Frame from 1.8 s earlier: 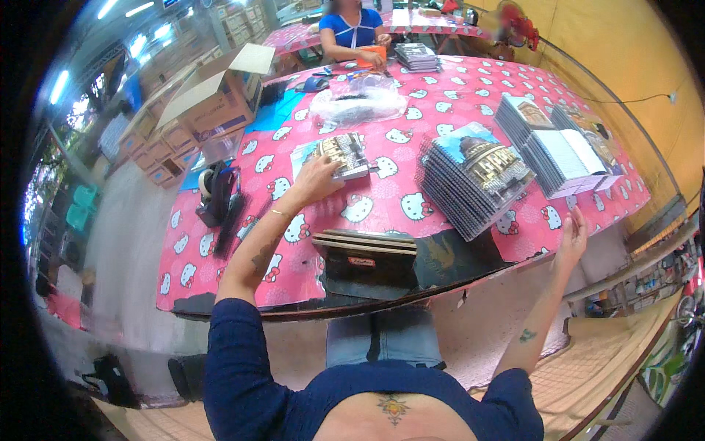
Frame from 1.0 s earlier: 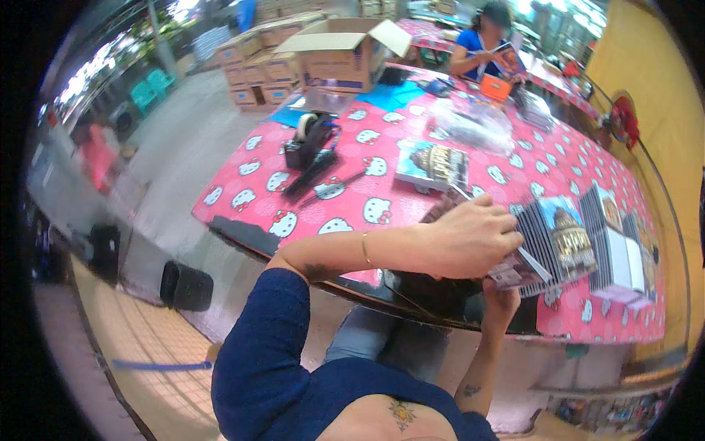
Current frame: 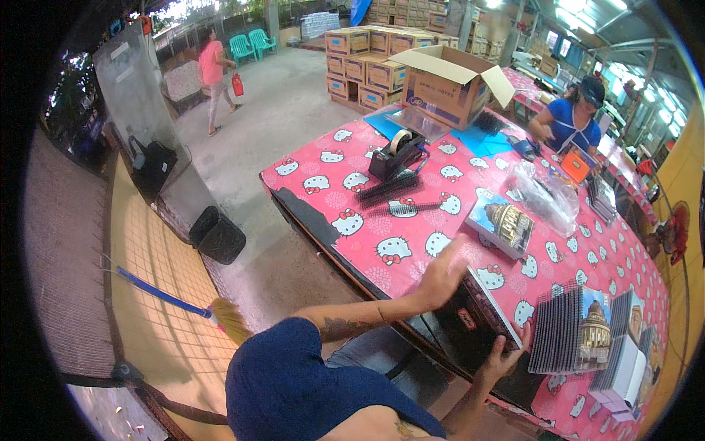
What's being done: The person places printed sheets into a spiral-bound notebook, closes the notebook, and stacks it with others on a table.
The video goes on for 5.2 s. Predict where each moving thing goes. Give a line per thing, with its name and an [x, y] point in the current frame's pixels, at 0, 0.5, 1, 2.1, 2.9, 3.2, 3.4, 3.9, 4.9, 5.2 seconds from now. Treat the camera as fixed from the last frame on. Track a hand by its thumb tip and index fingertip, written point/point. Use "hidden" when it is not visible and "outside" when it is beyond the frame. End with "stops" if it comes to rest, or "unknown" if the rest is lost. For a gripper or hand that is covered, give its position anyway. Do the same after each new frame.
notebook with domed cathedral cover: [487, 304] [505, 326] [501, 326] [505, 323] [503, 326] [502, 326] [497, 324] [498, 320] [483, 316] [485, 313]
black spiral binding coil: [403, 209] [408, 212] [442, 231] [456, 264] [461, 269] [461, 268] [466, 268] [485, 291] [488, 300] [490, 298]
left hand: [474, 277]/[477, 254] [428, 213]/[426, 208] [470, 244]/[475, 233] [479, 292]/[484, 280] [473, 324]/[491, 285] [477, 326]/[496, 289] [473, 329]/[493, 294] [480, 338]/[510, 306] [481, 347]/[512, 317] [495, 344]/[525, 309]
right hand: [499, 335]/[524, 324] [514, 345]/[528, 338] [486, 298]/[496, 289] [487, 298]/[490, 293] [502, 321]/[504, 308] [504, 319]/[505, 308] [505, 328]/[508, 318] [503, 327]/[511, 311] [496, 339]/[500, 327] [499, 337]/[500, 327]

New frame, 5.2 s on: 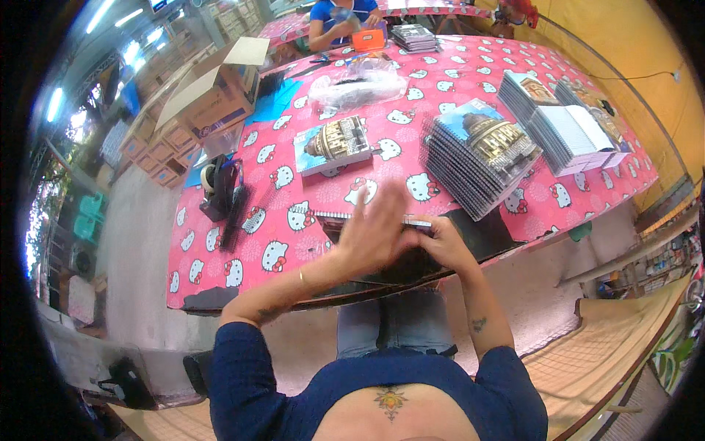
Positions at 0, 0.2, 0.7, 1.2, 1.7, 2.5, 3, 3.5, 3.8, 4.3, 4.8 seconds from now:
notebook with domed cathedral cover: [372, 229] [372, 227] [371, 227] [370, 226] [373, 232] [466, 102] [495, 140] [488, 131] [476, 139] stops
notebook with domed cathedral cover: [333, 142] [333, 142] [333, 142] [333, 142] [333, 142] [333, 142] [333, 142] [333, 142] [327, 143] [412, 203] [382, 226]
black spiral binding coil: [361, 216] [368, 215] [365, 215] [366, 215] [369, 221] [433, 99] [471, 154] [464, 148] [451, 157] stops
left hand: [412, 240]/[402, 191] [415, 265]/[406, 218] [425, 272]/[416, 223] [424, 270]/[409, 217] [410, 229]/[407, 219] [443, 67]/[432, 52] [486, 119]/[473, 100] [350, 143]/[345, 130] [322, 167]/[326, 155] [378, 193]/[399, 172] [336, 220]/[324, 200]
right hand: [410, 231]/[403, 222] [408, 230]/[401, 224] [408, 234]/[404, 227] [405, 230]/[400, 222] [427, 225]/[423, 218] [510, 179]/[524, 141] [516, 151]/[541, 135] [489, 169]/[488, 149] [478, 176]/[481, 151] [432, 228]/[438, 210] [411, 232]/[425, 203]

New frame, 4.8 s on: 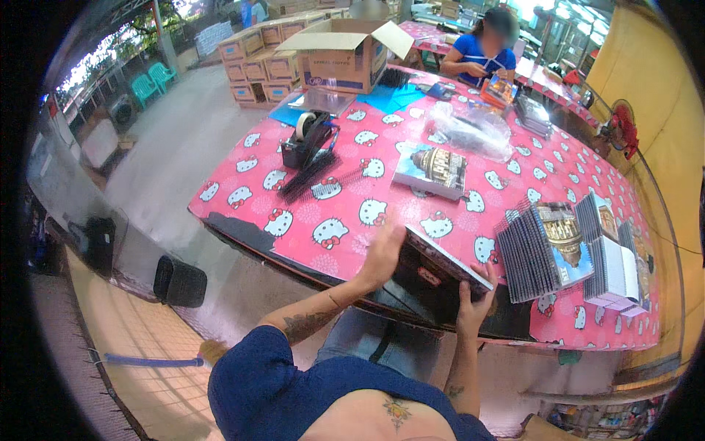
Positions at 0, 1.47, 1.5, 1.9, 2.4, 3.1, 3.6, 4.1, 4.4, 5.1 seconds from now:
notebook with domed cathedral cover: [444, 265] [463, 271] [464, 271] [465, 274] [462, 275] [461, 275] [464, 275] [468, 285] [465, 279] [440, 267]
black spiral binding coil: [336, 183] [386, 228] [386, 228] [389, 231] [398, 233] [420, 236] [429, 242] [423, 259] [421, 243] [444, 253]
left hand: [415, 237]/[413, 214] [412, 233]/[410, 232] [413, 233]/[411, 231] [421, 243]/[420, 232] [436, 253]/[437, 217] [436, 295]/[444, 251] [442, 305]/[457, 261] [454, 281]/[462, 259] [454, 292]/[468, 246] [443, 311]/[465, 275]
right hand: [464, 283]/[487, 265] [429, 245]/[433, 243] [429, 245]/[434, 243] [433, 248]/[437, 243] [444, 251]/[441, 243] [468, 272]/[466, 259] [468, 275]/[471, 248] [480, 294]/[511, 256] [476, 288]/[497, 272] [462, 287]/[463, 273]

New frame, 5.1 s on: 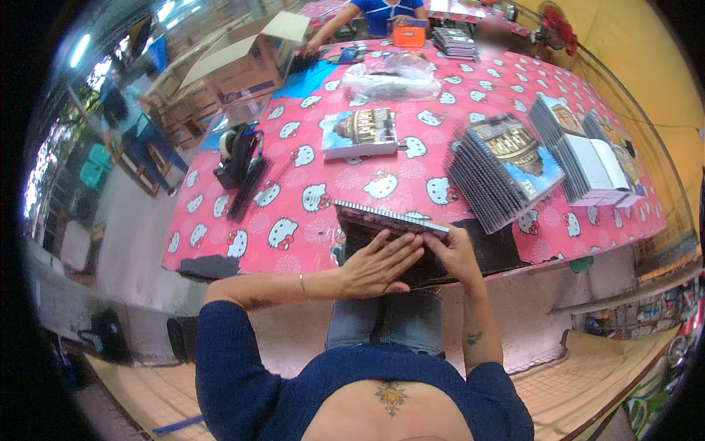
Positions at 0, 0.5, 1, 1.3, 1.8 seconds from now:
left hand: [414, 269]/[420, 225] [420, 264]/[426, 216] [431, 232]/[433, 214] [428, 230]/[427, 219] [413, 233]/[422, 222]
right hand: [425, 238]/[422, 223] [422, 234]/[418, 221] [423, 234]/[424, 224] [446, 228]/[444, 218] [439, 225]/[445, 221]

